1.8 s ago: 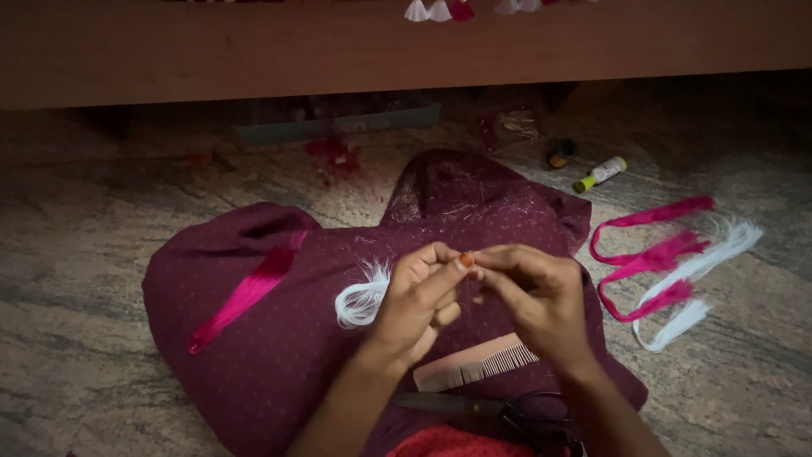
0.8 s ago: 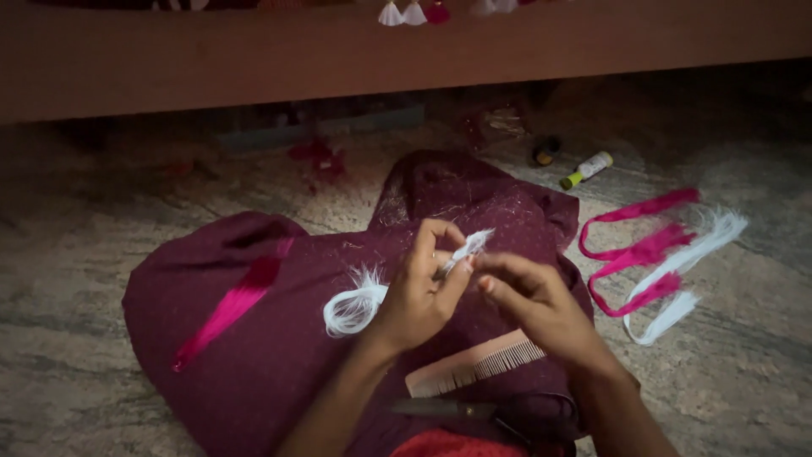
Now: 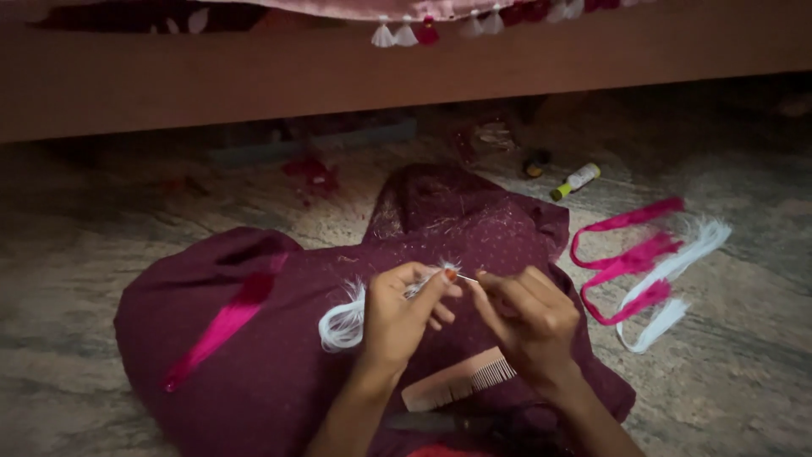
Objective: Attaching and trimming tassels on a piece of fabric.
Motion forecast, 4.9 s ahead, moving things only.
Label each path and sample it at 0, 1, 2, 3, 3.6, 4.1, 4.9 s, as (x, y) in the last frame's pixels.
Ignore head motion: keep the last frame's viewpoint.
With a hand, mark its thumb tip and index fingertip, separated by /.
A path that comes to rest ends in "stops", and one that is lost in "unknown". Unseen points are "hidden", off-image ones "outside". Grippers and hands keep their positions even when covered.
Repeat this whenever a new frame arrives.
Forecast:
white thread bundle: (345, 321) (493, 156) (403, 325) (197, 294) (183, 300) stops
pink thread bundle: (231, 320) (231, 320) (231, 320) (241, 334) (287, 329) (493, 214) (504, 269)
peach plastic comb: (461, 380) (461, 380) (461, 380) (461, 380) (461, 380) (446, 393) (470, 273)
thin metal hook needle: (467, 278) (525, 91) hidden hidden hidden hidden hidden
left hand: (447, 276)/(454, 277) (396, 273)/(403, 260) (379, 268)/(388, 251) (119, 364)/(126, 338) (303, 394)/(310, 374) (503, 195)/(525, 181) (462, 336)/(476, 326)
right hand: (479, 280)/(485, 271) (543, 97)/(549, 97) (406, 279)/(399, 260) outside/(161, 432) (293, 389)/(275, 369) (510, 387)/(499, 374) (546, 277)/(531, 264)

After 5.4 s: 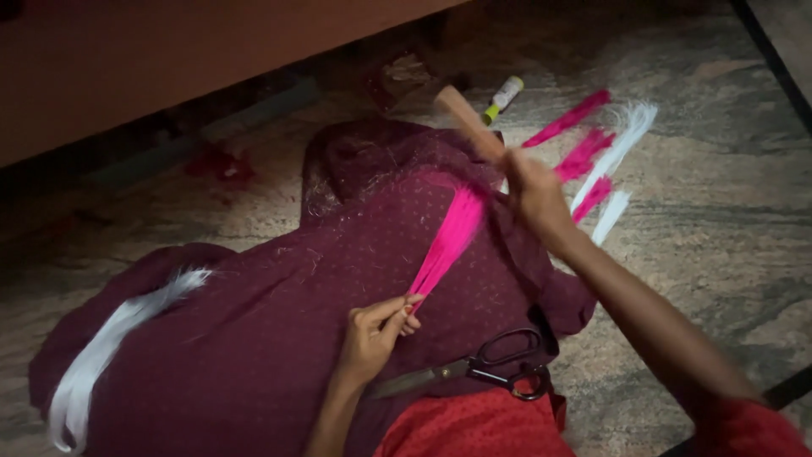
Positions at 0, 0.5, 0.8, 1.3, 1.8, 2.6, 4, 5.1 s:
pink thread bundle: (450, 239) (436, 252) (435, 253) (434, 243) (442, 257) (403, 152) (344, 69) (344, 79)
peach plastic comb: (472, 126) (476, 132) (499, 137) (439, 257) (462, 352) (434, 378) stops
left hand: (405, 309)/(417, 292) (381, 325)/(392, 310) (378, 327)/(389, 311) (377, 325)/(388, 310) (378, 296)/(384, 280) (296, 50)/(290, 53) (301, 40)/outside (300, 41)/outside
right hand: (501, 178)/(491, 186) (493, 197)/(489, 199) (507, 206)/(502, 199) (517, 249)/(506, 241) (492, 307)/(479, 296) (363, 84)/(354, 78) outside (327, 3)/outside

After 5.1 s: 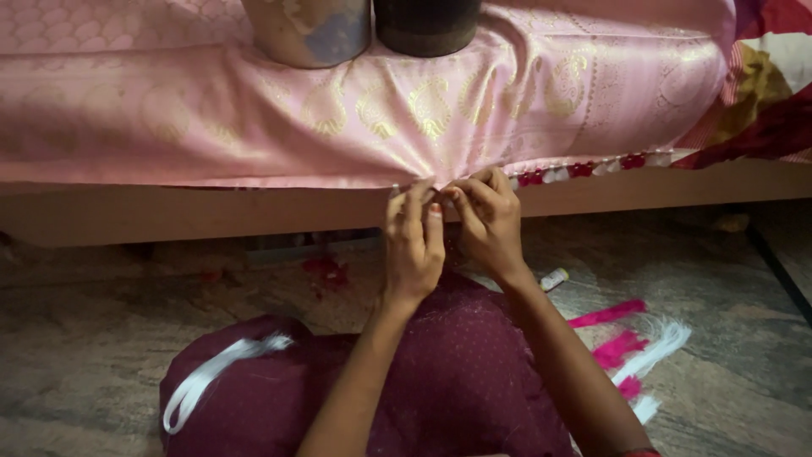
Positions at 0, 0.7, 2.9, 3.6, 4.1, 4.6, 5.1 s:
pink thread bundle: (449, 228) (443, 246) (479, 116) (433, 245) (426, 230) (423, 235) (432, 222)
peach plastic comb: (447, 453) (447, 453) (447, 453) (447, 453) (447, 453) (447, 453) outside
left hand: (430, 204)/(432, 179) (442, 198)/(458, 195) (441, 190)/(442, 162) (425, 200)/(411, 203) (397, 211)/(381, 197) (424, 194)/(427, 191) (428, 192)/(429, 184)
right hand: (452, 190)/(449, 184) (458, 164)/(452, 167) unknown

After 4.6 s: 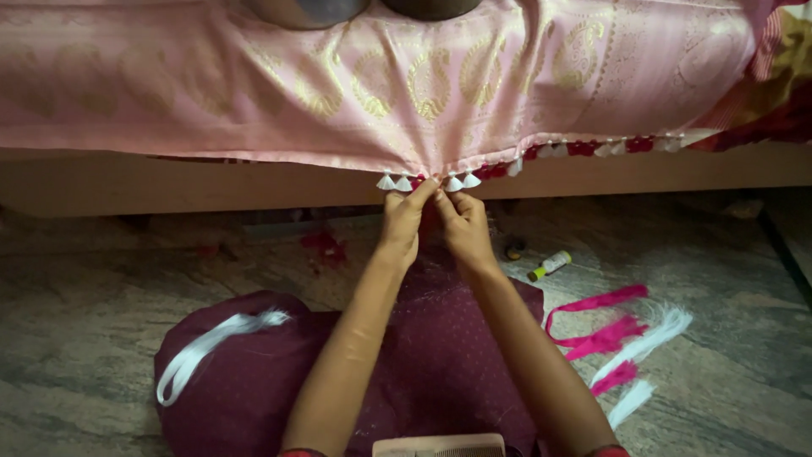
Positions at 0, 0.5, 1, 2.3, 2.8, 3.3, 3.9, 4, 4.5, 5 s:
pink thread bundle: (431, 222) (440, 209) (430, 225) (433, 226) (438, 207) (441, 251) (432, 248) (441, 244) (443, 223) (440, 225)
peach plastic comb: (438, 447) (428, 451) (417, 395) (521, 235) (468, 361) stops
left hand: (433, 180)/(436, 176) (438, 178)/(438, 169) (434, 178)/(440, 178) (433, 186)/(440, 199) (442, 213)/(453, 209) (430, 223)/(425, 211) (433, 199)/(433, 203) (435, 198)/(437, 208) (447, 200)/(440, 206) (441, 203)/(436, 204)
right hand: (437, 192)/(426, 198) (431, 442)/(426, 434) (443, 395)/(429, 387) (492, 222)/(472, 212) (477, 323)/(476, 298) (431, 195)/(435, 211) (436, 215)/(424, 217) (454, 213)/(449, 201) (369, 45)/(365, 29) (344, 49)/(344, 37)

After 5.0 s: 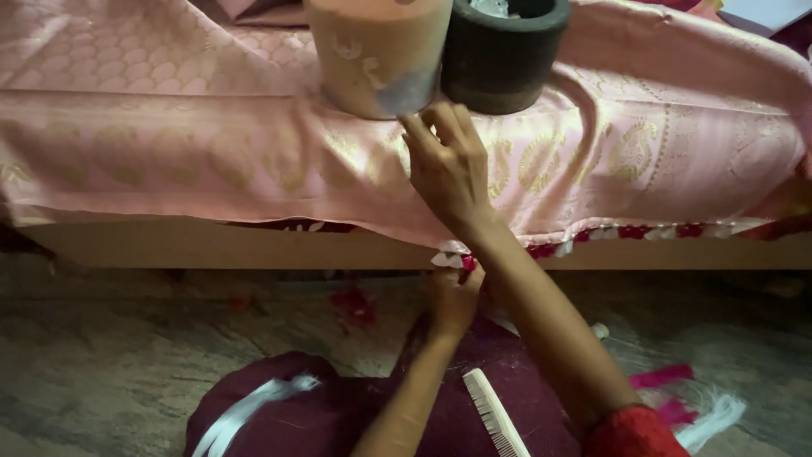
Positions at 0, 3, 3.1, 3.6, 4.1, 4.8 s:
pink thread bundle: (480, 286) (486, 297) (480, 291) (485, 305) (476, 279) (486, 287)
right hand: (407, 128)/(409, 118) outside outside/(755, 454) (509, 266)/(505, 257) (514, 240)/(502, 235) (453, 244)/(453, 243)

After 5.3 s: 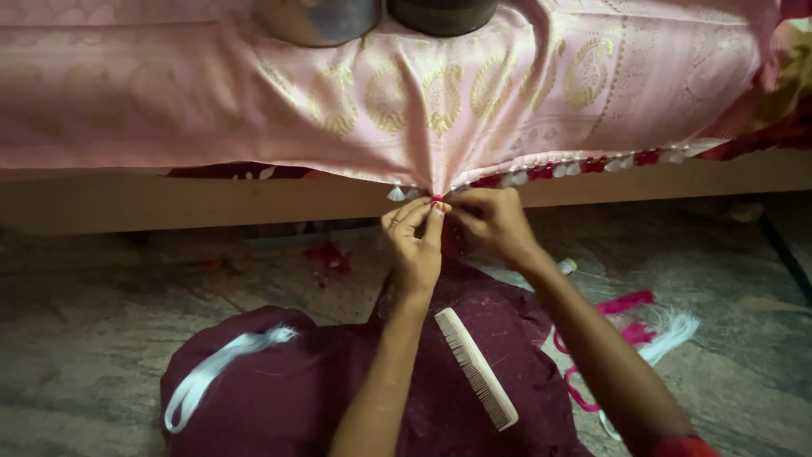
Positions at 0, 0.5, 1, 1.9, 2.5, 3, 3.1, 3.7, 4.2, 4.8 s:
pink thread bundle: (449, 239) (444, 236) (441, 238) (440, 236) (437, 234) (427, 241) (426, 239) (430, 193) (431, 232) (426, 236)
thin gold thread: (449, 207) (445, 206) (440, 204) (436, 197) (447, 201) (455, 204) (451, 202) (430, 201) stops
left hand: (440, 210)/(444, 207) (435, 207)/(428, 204) (434, 209)/(440, 206) (427, 205)/(430, 199) (432, 195)/(429, 188) (425, 198)/(435, 199) (426, 197)/(435, 199) (429, 198)/(426, 195) (427, 198)/(436, 204) (424, 201)/(435, 204)
right hand: (455, 211)/(447, 203) (394, 174)/(402, 174) (442, 210)/(437, 197) (436, 199)/(432, 194) (447, 203)/(439, 193) (487, 197)/(477, 188) (478, 201)/(470, 191) (438, 216)/(428, 208) (443, 209)/(445, 196) (435, 211)/(431, 201)

